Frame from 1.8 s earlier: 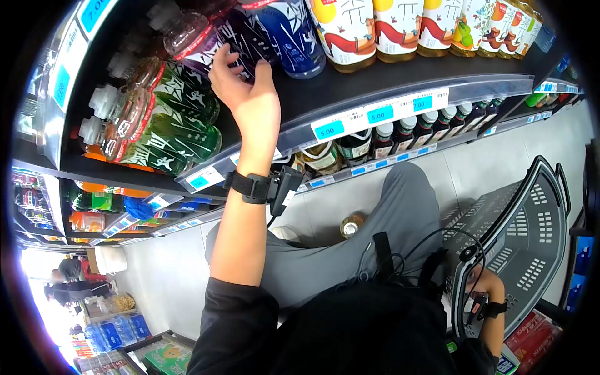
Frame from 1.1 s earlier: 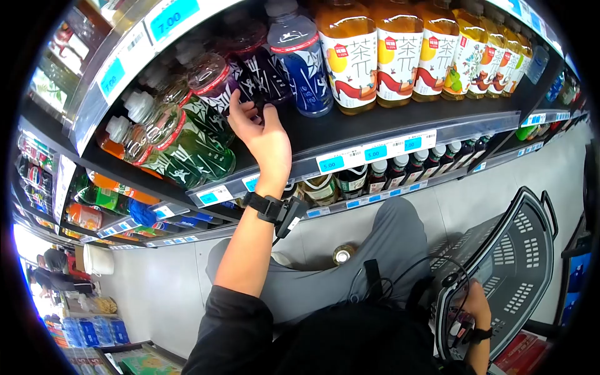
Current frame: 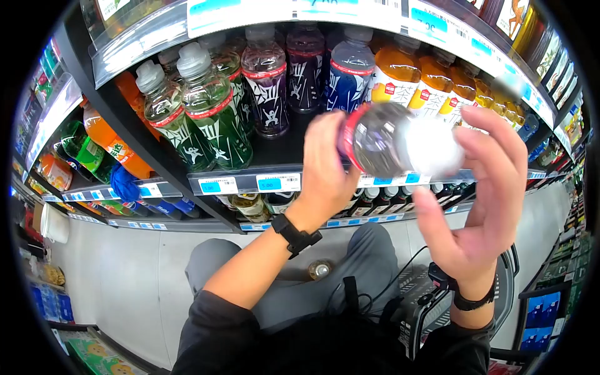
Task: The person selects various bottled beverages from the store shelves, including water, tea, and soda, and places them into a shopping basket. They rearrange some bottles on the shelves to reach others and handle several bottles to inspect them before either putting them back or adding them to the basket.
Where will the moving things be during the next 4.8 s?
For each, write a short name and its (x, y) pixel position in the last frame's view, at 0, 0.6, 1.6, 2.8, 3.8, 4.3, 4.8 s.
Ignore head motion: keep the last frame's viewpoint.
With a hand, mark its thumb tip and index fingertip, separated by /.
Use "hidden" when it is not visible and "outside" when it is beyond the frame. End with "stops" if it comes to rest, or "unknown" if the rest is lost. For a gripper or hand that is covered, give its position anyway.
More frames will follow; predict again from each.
purple drink bottle with red band: (386, 140) (309, 82) stops
purple drink bottle with red band: hidden (422, 341) (422, 341) (422, 341) (411, 341) (433, 330) (519, 251)
left hand: (360, 153)/(340, 112) (327, 112)/(288, 91) (320, 120)/(314, 114) (324, 122)/(326, 121) (319, 117)/(321, 117) (327, 122)/(326, 126) (400, 212)/(407, 200)
right hand: (436, 190)/(466, 134) (486, 236)/(490, 228) (465, 304)/(466, 304) (436, 330)/(436, 318) (410, 353)/(412, 344) (439, 329)/(442, 321) (526, 252)/(537, 248)

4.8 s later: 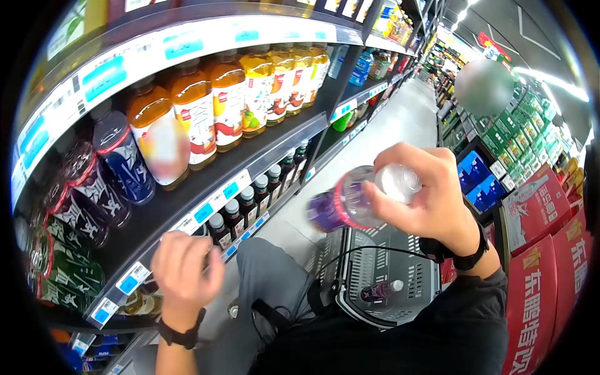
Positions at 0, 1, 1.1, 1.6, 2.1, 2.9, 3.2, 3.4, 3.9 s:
purple drink bottle with red band: (354, 200) (96, 205) (95, 206) (77, 231) stops
purple drink bottle with red band: (379, 292) (379, 292) (379, 292) (379, 292) (379, 292) (389, 252) (320, 218) (197, 216) (101, 193)
left hand: (211, 246)/(202, 236) (110, 226)/(70, 229) (110, 227)/(69, 230) (126, 232)/(127, 217) (142, 215)/(142, 209) (191, 238)/(195, 233) (244, 259)/(236, 240) (222, 247)/(185, 209) (139, 224)/(88, 215)
right hand: (370, 190)/(385, 174) (312, 192)/(310, 184) (325, 189)/(324, 186) (337, 193)/(340, 198) (386, 272)/(384, 266) (415, 258)/(395, 239) (385, 202)/(350, 192) (241, 194)/(199, 197) (109, 195)/(95, 201)

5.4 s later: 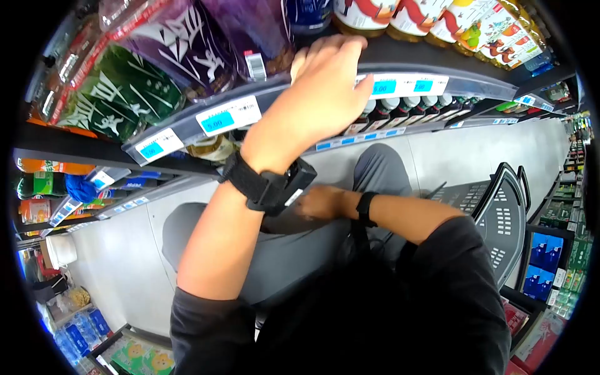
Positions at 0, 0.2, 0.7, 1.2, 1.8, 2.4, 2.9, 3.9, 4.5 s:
yellow drink bottle with orange label: hidden (315, 206) (550, 87) outside outside outside stops
left hand: (369, 77)/(362, 40) (371, 79)/(363, 43) (373, 66)/(371, 51) (371, 106)/(376, 66) (353, 91)/(352, 51) (382, 111)/(395, 90) (390, 187)/(407, 173) (259, 278)/(262, 264) (201, 297)/(203, 298)

